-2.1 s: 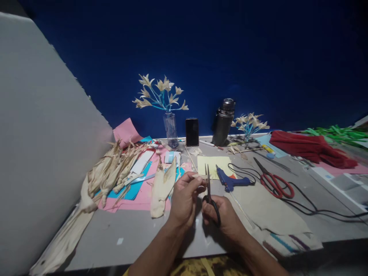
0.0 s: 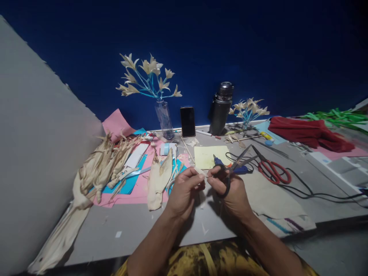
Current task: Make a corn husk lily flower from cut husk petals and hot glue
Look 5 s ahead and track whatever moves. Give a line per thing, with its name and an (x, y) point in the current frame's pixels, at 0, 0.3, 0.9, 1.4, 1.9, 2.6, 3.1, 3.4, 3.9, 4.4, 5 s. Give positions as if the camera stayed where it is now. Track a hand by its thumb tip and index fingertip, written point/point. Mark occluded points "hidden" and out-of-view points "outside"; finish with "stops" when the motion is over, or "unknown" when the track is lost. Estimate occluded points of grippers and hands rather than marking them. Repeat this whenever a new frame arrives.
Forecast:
black-handled scissors: (231, 171) (225, 170) (208, 185) (207, 187) (215, 182) (235, 177) (237, 172) (232, 173) (232, 173) (233, 180) (234, 181)
small corn husk petal: (204, 176) (207, 186) (200, 177) (202, 174) (203, 177) (213, 189) (210, 186) (207, 185) (204, 185) (208, 189) (209, 190)
left hand: (205, 176)/(199, 180) (206, 182)/(203, 186) (202, 173)/(198, 178) (203, 173)/(199, 178) (204, 175)/(200, 181) (214, 188)/(211, 192) (205, 185)/(207, 187) (212, 188)/(209, 189) (211, 189)/(206, 189) (210, 191)/(203, 191) (212, 193)/(207, 194)
right hand: (207, 179)/(210, 178) (209, 185)/(212, 181) (204, 192)/(203, 208) (202, 196)/(205, 212) (203, 190)/(209, 201) (214, 184)/(216, 186) (216, 184)/(220, 181) (211, 184)/(215, 182) (209, 184)/(212, 185) (211, 192)/(212, 187) (211, 194)/(214, 189)

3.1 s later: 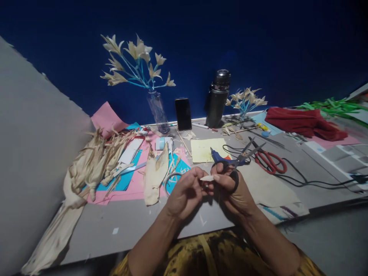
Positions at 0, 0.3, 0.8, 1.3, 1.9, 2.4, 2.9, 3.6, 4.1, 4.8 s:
black-handled scissors: (235, 164) (229, 164) (229, 165) (231, 172) (232, 173) (231, 169) (228, 167) (211, 158) (204, 173) (207, 178)
small corn husk petal: (207, 179) (204, 178) (201, 178) (205, 182) (206, 183) (205, 181) (202, 177) (195, 160) (196, 162) (205, 178)
left hand: (201, 178)/(204, 180) (210, 180)/(206, 182) (208, 182)/(203, 182) (208, 184)/(200, 184) (209, 186)/(205, 187) (210, 184)/(205, 186) (208, 180)/(202, 181) (197, 159)/(192, 164) (197, 163)/(193, 167) (207, 182)/(205, 183)
right hand: (213, 177)/(217, 173) (208, 177)/(213, 174) (206, 177)/(210, 178) (208, 185)/(210, 180) (208, 187)/(212, 182) (210, 183)/(214, 178) (207, 180)/(210, 178) (198, 168)/(201, 172) (201, 186)/(198, 193) (202, 191)/(203, 201)

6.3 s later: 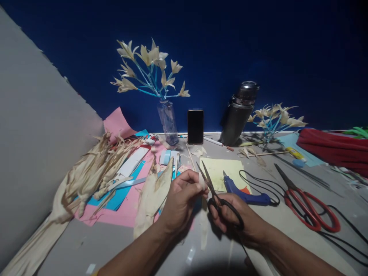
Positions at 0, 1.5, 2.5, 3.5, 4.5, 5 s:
black-handled scissors: (214, 195) (214, 199) (213, 199) (212, 199) (213, 199) (212, 213)
small corn husk petal: (202, 182) (203, 183) (202, 184) (201, 185) (214, 202) (216, 221)
left hand: (205, 186)/(200, 187) (205, 185)/(200, 187) (204, 187)/(199, 187) (202, 189)/(200, 189) (218, 206)/(212, 207) (222, 228)/(212, 224)
right hand: (223, 211)/(217, 221) (213, 215)/(220, 224) (213, 215)/(220, 226) (215, 214)/(221, 228) (212, 222)/(211, 219) (215, 256)/(209, 235)

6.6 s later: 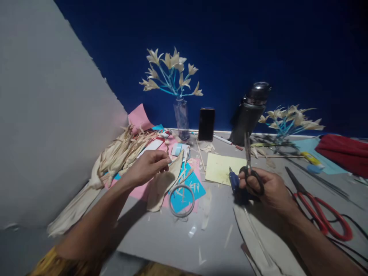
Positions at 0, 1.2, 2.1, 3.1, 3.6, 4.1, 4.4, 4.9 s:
black-handled scissors: (249, 169) (239, 173) (248, 173) (239, 181) (242, 178) (244, 171) (249, 176) (243, 177)
long corn husk strip: (206, 210) (211, 196) (229, 198) (227, 205) (228, 203) (225, 194) (226, 196) (224, 191)
left hand: (175, 163)/(173, 171) (207, 209)/(205, 216) (228, 204)/(218, 205) (231, 208)/(221, 209) (226, 204)/(217, 206) (212, 202)/(222, 207) (215, 205)/(223, 207) (220, 194)/(214, 200)
right hand: (242, 175)/(238, 178) (232, 181)/(234, 184) (240, 189)/(236, 183) (228, 205)/(227, 190) (236, 200)/(229, 188) (240, 183)/(234, 182) (232, 193)/(235, 185) (228, 194)/(231, 186)

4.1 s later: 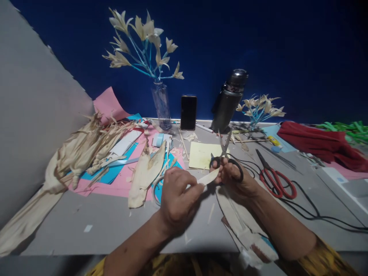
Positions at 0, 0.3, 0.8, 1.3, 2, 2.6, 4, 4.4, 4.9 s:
black-handled scissors: (224, 156) (229, 159) (223, 161) (236, 153) (225, 162) (228, 157) (223, 159) (242, 149) (239, 153)
long corn husk strip: (208, 178) (209, 180) (207, 176) (205, 174) (207, 182) (208, 181) (205, 177) (206, 172) (201, 165)
left hand: (196, 188)/(206, 190) (199, 189)/(207, 190) (204, 179)/(198, 186) (202, 178)/(198, 185) (203, 183)/(197, 190) (204, 183)/(197, 190) (202, 178)/(196, 185) (203, 177)/(196, 182) (200, 173)/(194, 180)
right hand: (221, 167)/(216, 166) (214, 177)/(216, 169) (210, 178)/(213, 170) (227, 174)/(220, 167) (215, 181)/(214, 170) (218, 178)/(217, 170) (213, 172)/(213, 166) (224, 165)/(224, 162) (221, 171)/(221, 165)

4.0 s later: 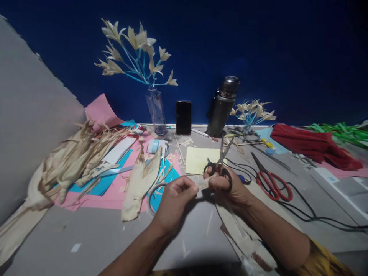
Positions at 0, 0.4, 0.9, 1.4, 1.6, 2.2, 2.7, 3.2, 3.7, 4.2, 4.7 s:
black-handled scissors: (220, 165) (237, 154) (235, 158) (233, 156) (226, 163) (212, 169) (202, 184) (202, 186) (195, 195) (215, 171) (220, 168)
long corn husk strip: (202, 184) (203, 179) (198, 171) (200, 177) (206, 181) (185, 161) (194, 167) (186, 176) (185, 177) (181, 157) (206, 177)
left hand: (199, 185)/(193, 192) (200, 184)/(193, 190) (197, 180)/(192, 188) (197, 181)/(192, 190) (202, 185)/(196, 193) (177, 171)/(173, 177) (187, 175)/(180, 181) (169, 162)/(174, 166) (195, 175)/(190, 179) (183, 151)/(176, 157) (205, 173)/(201, 181)
right hand: (210, 179)/(210, 172) (221, 171)/(221, 168) (218, 177)/(218, 171) (222, 169)/(220, 167) (214, 176)/(214, 173) (207, 185)/(205, 179) (199, 204)/(201, 199) (198, 205)/(207, 203) (195, 212)/(212, 209) (200, 188)/(203, 182) (202, 184)/(209, 179)

